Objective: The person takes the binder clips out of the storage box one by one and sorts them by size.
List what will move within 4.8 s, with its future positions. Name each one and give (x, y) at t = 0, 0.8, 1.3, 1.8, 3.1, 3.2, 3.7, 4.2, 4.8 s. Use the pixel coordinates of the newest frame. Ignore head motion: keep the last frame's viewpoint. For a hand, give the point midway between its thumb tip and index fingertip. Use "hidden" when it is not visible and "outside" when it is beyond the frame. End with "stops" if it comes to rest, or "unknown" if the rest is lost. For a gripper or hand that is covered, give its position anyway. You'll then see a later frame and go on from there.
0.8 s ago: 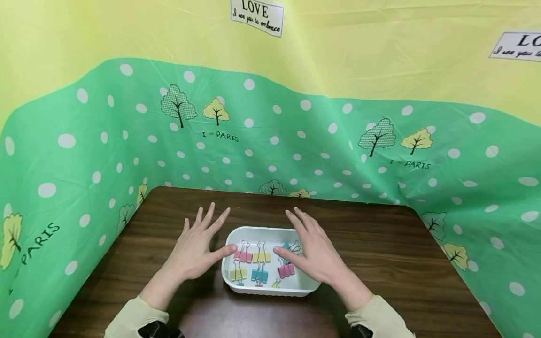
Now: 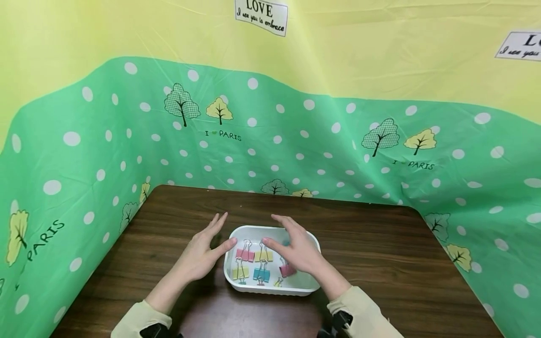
large yellow binder clip: (264, 255) (264, 255) (264, 255) (264, 255) (277, 244) (279, 243) (307, 238) (331, 241) (344, 249)
left hand: (239, 227) (237, 231) (238, 238) stops
right hand: (275, 228) (270, 236) (269, 239) (269, 242) (285, 230) (288, 229) (315, 222) (338, 225) (351, 235)

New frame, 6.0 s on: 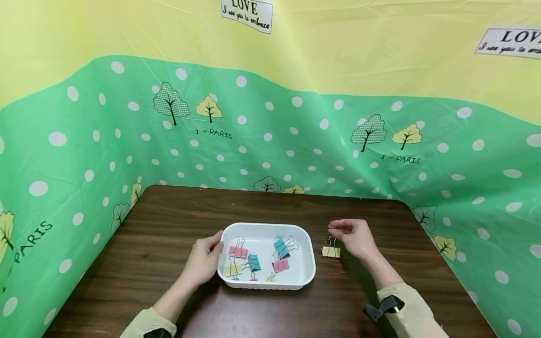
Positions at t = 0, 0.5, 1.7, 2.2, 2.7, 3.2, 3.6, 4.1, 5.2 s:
large blue binder clip: (281, 248) (281, 248) (280, 248) (281, 248) (283, 245) (290, 240) (304, 239) (326, 241) (355, 250)
right hand: (339, 229) (316, 229) (293, 236) (293, 235) (295, 230) (304, 226) (319, 221) (339, 222) (361, 232)

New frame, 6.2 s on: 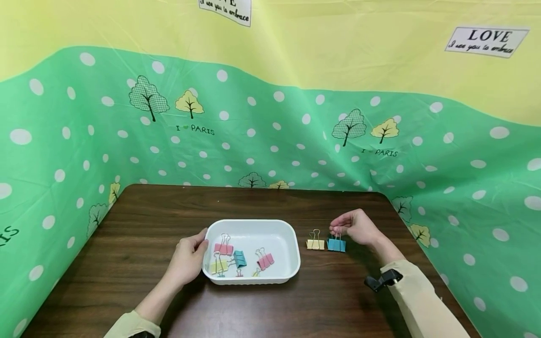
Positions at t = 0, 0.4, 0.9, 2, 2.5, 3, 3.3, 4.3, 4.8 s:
large pink binder clip: (224, 249) (224, 249) (224, 249) (224, 249) (224, 249) (224, 248) (223, 248) (238, 238) (264, 232)
right hand: (341, 229) (340, 222) (317, 213) (250, 224) (235, 231) (229, 234) (230, 234) (246, 222) (272, 216)

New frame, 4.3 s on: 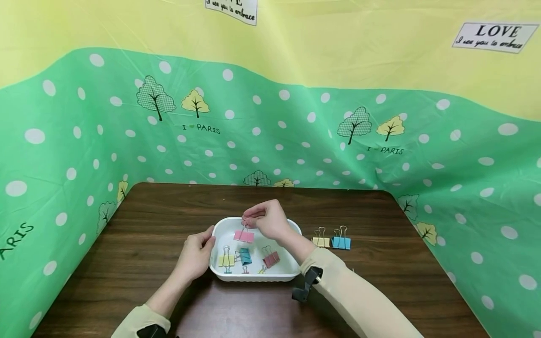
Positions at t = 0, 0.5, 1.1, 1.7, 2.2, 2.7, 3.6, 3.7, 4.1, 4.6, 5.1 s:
large pink binder clip: (244, 236) (270, 230) (302, 227) (331, 230) (351, 234) (361, 235) (363, 244) stops
right hand: (252, 220) (278, 213) (311, 210) (340, 214) (360, 219) (371, 222) (373, 232) (373, 232) (371, 222) (344, 211) (300, 223)

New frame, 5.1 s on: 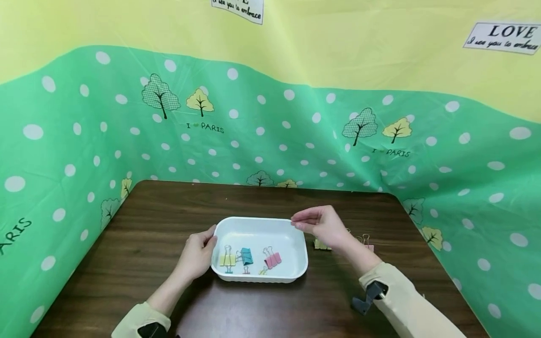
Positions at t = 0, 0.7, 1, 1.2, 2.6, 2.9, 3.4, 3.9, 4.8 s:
medium pink binder clip: (273, 260) (273, 260) (272, 260) (271, 260) (305, 240) (319, 243) (327, 253) (328, 260) (330, 260)
right hand: (302, 224) (271, 243) (271, 250) (270, 251) (310, 228) (324, 231) (332, 243) (331, 250) (319, 235)

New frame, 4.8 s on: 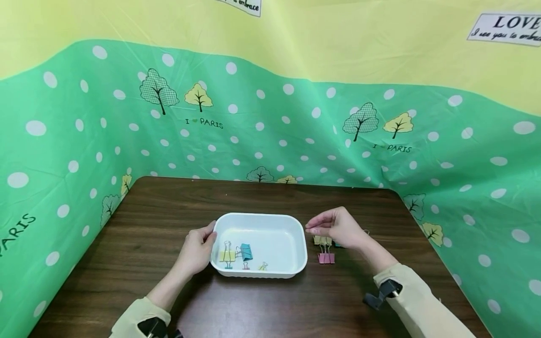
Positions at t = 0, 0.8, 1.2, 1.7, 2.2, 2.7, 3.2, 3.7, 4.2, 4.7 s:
medium blue binder clip: (246, 252) (246, 252) (246, 252) (246, 252) (246, 259) (250, 255) (262, 246) (286, 235) (322, 234) (344, 244)
right hand: (318, 231) (265, 237) (249, 243) (240, 251) (242, 255) (248, 248) (263, 236) (288, 223) (326, 221) (349, 232)

